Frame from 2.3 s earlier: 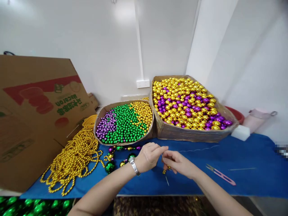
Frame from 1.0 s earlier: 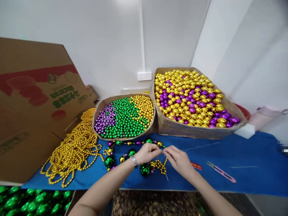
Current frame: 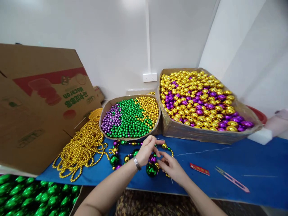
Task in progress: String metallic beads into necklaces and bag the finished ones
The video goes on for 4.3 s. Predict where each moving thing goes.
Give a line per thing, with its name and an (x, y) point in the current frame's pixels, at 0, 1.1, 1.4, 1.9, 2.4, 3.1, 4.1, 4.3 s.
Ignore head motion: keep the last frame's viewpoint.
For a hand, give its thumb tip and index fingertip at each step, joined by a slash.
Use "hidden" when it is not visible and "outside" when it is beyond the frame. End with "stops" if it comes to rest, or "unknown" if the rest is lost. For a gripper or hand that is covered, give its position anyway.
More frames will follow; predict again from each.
left hand: (156, 137)/(156, 143) (153, 137)/(153, 143) (152, 137)/(153, 143) (153, 136)/(153, 142) (155, 138)/(155, 144) (145, 135)/(146, 139) (136, 125)/(135, 128) (152, 150)/(155, 143)
right hand: (158, 159)/(156, 155) (170, 156)/(171, 160) (164, 161)/(165, 167) (156, 152)/(153, 146) (153, 152)/(152, 156) (167, 151)/(164, 153) (162, 155)/(160, 158) (161, 158)/(159, 161)

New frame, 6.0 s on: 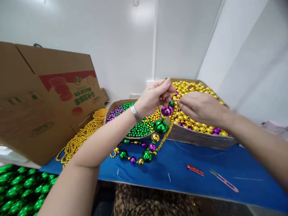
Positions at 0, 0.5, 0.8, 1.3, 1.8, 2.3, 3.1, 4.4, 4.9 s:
green, purple and gold bead necklace: (152, 143) (153, 116) (157, 150) (156, 152) (160, 159) (160, 162) (155, 159) (151, 159) (151, 158)
left hand: (173, 78)/(172, 91) outside/(162, 30) (158, 73)/(153, 87) (162, 105)/(160, 115) (158, 115)/(158, 126) (175, 136)/(176, 144) (168, 140)/(166, 147) (163, 152)/(163, 156) (151, 140)/(153, 147)
right hand: (179, 104)/(183, 109) (190, 49)/(196, 59) (170, 96)/(179, 100) (168, 121)/(176, 126) (174, 130)/(179, 135) (177, 141)/(186, 144) (174, 148)/(169, 140) (167, 148)/(165, 149) (158, 149)/(156, 151)

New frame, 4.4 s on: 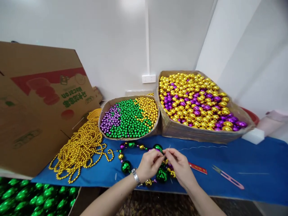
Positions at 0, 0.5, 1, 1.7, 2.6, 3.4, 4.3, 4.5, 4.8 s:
left hand: (162, 156)/(162, 160) (148, 143)/(150, 150) (149, 139)/(152, 146) (150, 150)/(151, 152) (151, 150)/(152, 152) (154, 158)/(157, 151) (136, 142)/(139, 152) (139, 144)/(141, 153) (140, 144)/(149, 150)
right hand: (166, 152)/(164, 152) (156, 152)/(154, 155) (154, 150)/(151, 152) (152, 155)/(150, 158) (154, 147)/(153, 151) (156, 148)/(156, 154) (168, 139)/(169, 148) (168, 141)/(170, 150) (168, 149)/(167, 153)

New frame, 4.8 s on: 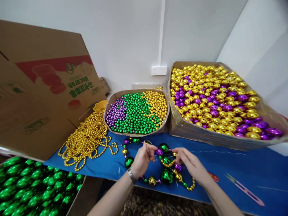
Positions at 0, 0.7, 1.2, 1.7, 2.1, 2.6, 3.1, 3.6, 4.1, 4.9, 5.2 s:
left hand: (146, 143)/(156, 151) (160, 148)/(162, 154) (160, 147)/(161, 151) (160, 150)/(161, 155) (159, 149)/(159, 154) (161, 151)/(160, 153) (160, 151)/(159, 154) (159, 150)/(158, 152) (159, 149)/(158, 152) (153, 151)/(151, 157) (164, 151)/(163, 155)
right hand: (178, 152)/(176, 156) (168, 148)/(163, 147) (164, 154)/(162, 156) (161, 153)/(159, 158) (166, 153)/(166, 159) (164, 154)/(164, 158) (169, 159)/(165, 158) (163, 156)/(160, 157) (168, 148)/(167, 152) (182, 142)/(181, 147) (168, 157)/(166, 156)

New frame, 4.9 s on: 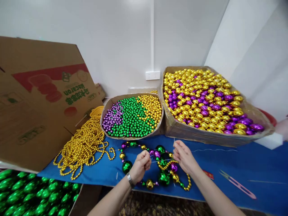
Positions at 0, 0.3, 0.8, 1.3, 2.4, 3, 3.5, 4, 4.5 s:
pink thread snips: (238, 185) (238, 185) (238, 185) (230, 159) (183, 158) (234, 177) stops
red lighter: (207, 175) (207, 175) (207, 175) (207, 175) hidden (199, 170) (187, 153) (184, 153) (201, 160)
left hand: (149, 153)/(147, 159) (158, 151)/(158, 156) (173, 161)/(174, 150) (174, 155)/(180, 153) (177, 162)/(183, 150) (175, 159)/(177, 145) (178, 162)/(179, 146) (178, 162)/(179, 145) (181, 161)/(181, 144)
right hand: (175, 142)/(175, 147) (162, 157)/(161, 156) (177, 138)/(176, 147) (218, 156)/(215, 154) (189, 160)/(185, 159) (201, 170)/(198, 165) (181, 153)/(185, 158) (179, 153)/(185, 155) (194, 160)/(194, 158)

